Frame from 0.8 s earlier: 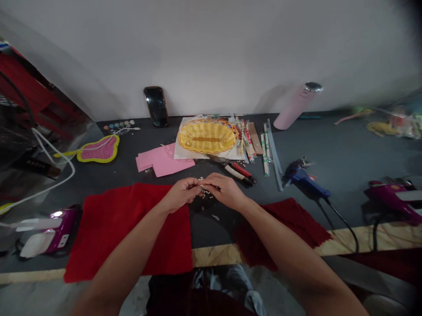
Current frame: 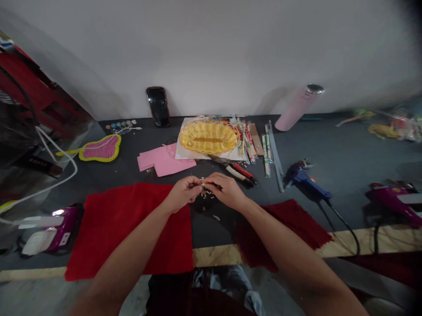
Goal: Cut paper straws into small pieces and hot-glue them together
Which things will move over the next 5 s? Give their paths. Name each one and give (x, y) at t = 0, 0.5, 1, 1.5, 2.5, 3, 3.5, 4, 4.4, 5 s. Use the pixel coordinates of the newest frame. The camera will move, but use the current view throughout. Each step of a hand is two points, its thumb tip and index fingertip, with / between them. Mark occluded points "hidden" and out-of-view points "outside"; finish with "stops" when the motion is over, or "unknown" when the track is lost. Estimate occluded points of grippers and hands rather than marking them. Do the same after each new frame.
small pale straw craft piece: (202, 182) (202, 181) (203, 181) (202, 181) (202, 181) (202, 181) (202, 181) (202, 181) (202, 181) (192, 173)
left hand: (205, 187)/(202, 186) (204, 187)/(202, 187) (205, 185)/(203, 186) (205, 186)/(203, 186) (204, 186)/(204, 187) (204, 187)/(203, 187) (204, 188)/(204, 187) (204, 187)/(204, 188) (204, 187)/(204, 188) (193, 175)/(192, 175)
right hand: (207, 184)/(202, 184) (207, 185)/(201, 184) (207, 183)/(203, 183) (206, 184)/(203, 183) (206, 184)/(203, 184) (207, 185)/(203, 184) (206, 185)/(202, 184) (207, 185)/(202, 185) (207, 185)/(202, 184) (233, 172)/(237, 172)

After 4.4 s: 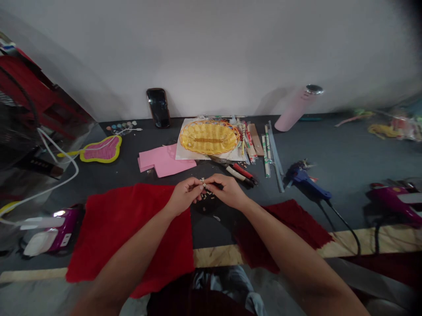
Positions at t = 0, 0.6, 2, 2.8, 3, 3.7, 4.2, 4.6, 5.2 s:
red and white handled pruning shears: (231, 168) (233, 167) (215, 170) (210, 175) (211, 173) (208, 176) stops
small pale straw craft piece: (202, 182) (192, 174) (181, 172) (183, 173) (182, 172) (182, 175) stops
left hand: (204, 187)/(204, 189) (193, 175)/(192, 176) (182, 175)/(183, 174) (183, 176)/(183, 174) (183, 176)/(183, 175) (185, 178)/(186, 178) (185, 178)/(186, 179) (187, 181)/(188, 184) (186, 180)/(187, 178)
right hand: (207, 186)/(202, 185) (233, 173)/(237, 172) (227, 178)/(215, 170) (217, 182)/(211, 178) (218, 182)/(210, 173) (221, 185)/(209, 176) (220, 185)/(211, 172) (214, 187)/(210, 170) (218, 188)/(212, 170)

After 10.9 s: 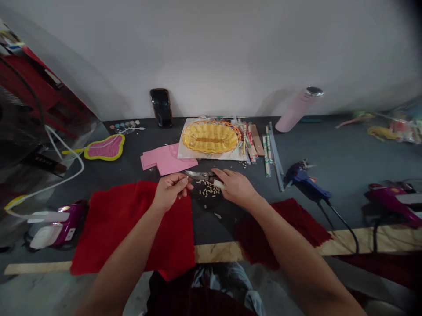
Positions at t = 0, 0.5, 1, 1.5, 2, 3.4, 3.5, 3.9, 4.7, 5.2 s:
red and white handled pruning shears: (212, 178) (213, 180) (213, 180) (213, 176) (214, 178) (214, 179) (214, 178) (215, 179) (224, 162) (225, 163)
small pale straw craft piece: (187, 176) (187, 180) (185, 180) (187, 175) (188, 179) (186, 177) (185, 177) (187, 177) (159, 162) hidden
left hand: (188, 179)/(189, 182) (190, 181)/(189, 185) (187, 183)/(187, 187) (190, 179)/(190, 180) (190, 181)/(191, 186) (188, 180)/(189, 184) (188, 180)/(189, 184) (190, 180)/(190, 185) (162, 163)/(163, 165) (176, 166)/(175, 166)
right hand: (222, 185)/(213, 170) (222, 185)/(211, 168) (222, 187)/(212, 172) (224, 184)/(215, 166) (223, 185)/(212, 166) (223, 185)/(213, 171) (224, 185)/(213, 169) (224, 186)/(212, 172) (224, 171)/(225, 157) (225, 169)/(229, 164)

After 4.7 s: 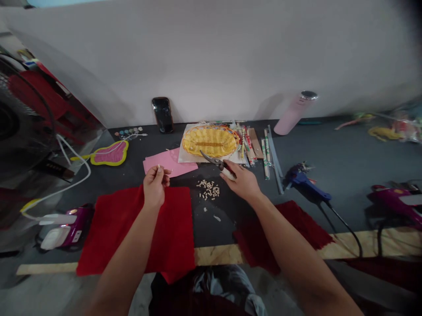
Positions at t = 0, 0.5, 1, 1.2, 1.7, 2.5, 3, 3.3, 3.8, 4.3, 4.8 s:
red and white handled pruning shears: (222, 166) (224, 166) (225, 165) (225, 166) (223, 168) (221, 170) (220, 171) (219, 172) (218, 174) stops
left hand: (163, 168)/(164, 170) (176, 170)/(176, 170) (176, 167)/(174, 167) (175, 166)/(173, 167) (179, 164)/(177, 162) (183, 166)/(181, 165) (185, 163)/(182, 165) (180, 165)/(179, 163) (186, 163)/(183, 164) (191, 164)/(190, 165) (191, 166)/(194, 170)
right hand: (223, 174)/(224, 160) (223, 173)/(228, 167) (224, 174)/(227, 170) (224, 174)/(226, 170) (223, 176)/(226, 172) (222, 178)/(225, 173) (221, 179)/(224, 174) (221, 179)/(224, 175) (220, 180)/(223, 176) (221, 182)/(223, 178) (219, 182)/(222, 179)

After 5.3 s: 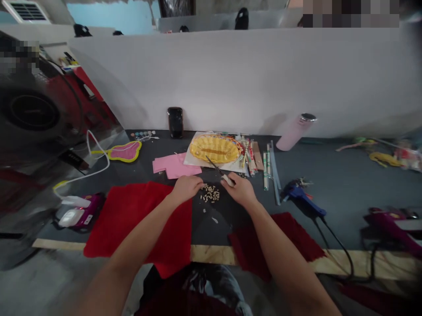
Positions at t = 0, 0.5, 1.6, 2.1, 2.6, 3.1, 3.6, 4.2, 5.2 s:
red and white handled pruning shears: (223, 175) (235, 167) (224, 176) stops
small pale straw craft piece: hidden (195, 175) (190, 172) (193, 173) (193, 173) (197, 175) (205, 185) stops
left hand: (202, 184)/(202, 186) (195, 176)/(196, 174) (192, 175)/(191, 174) (194, 177)/(194, 176) (194, 177)/(194, 175) (197, 180)/(200, 177) (206, 189)/(207, 190) (206, 189)/(209, 192) (207, 191)/(208, 194)
right hand: (223, 181)/(228, 184) (231, 175)/(229, 167) (225, 182)/(223, 179) (214, 190)/(212, 191) (212, 195)/(211, 195) (215, 186)/(213, 188) (211, 186)/(210, 186) (208, 188)/(207, 188) (211, 188)/(208, 190)

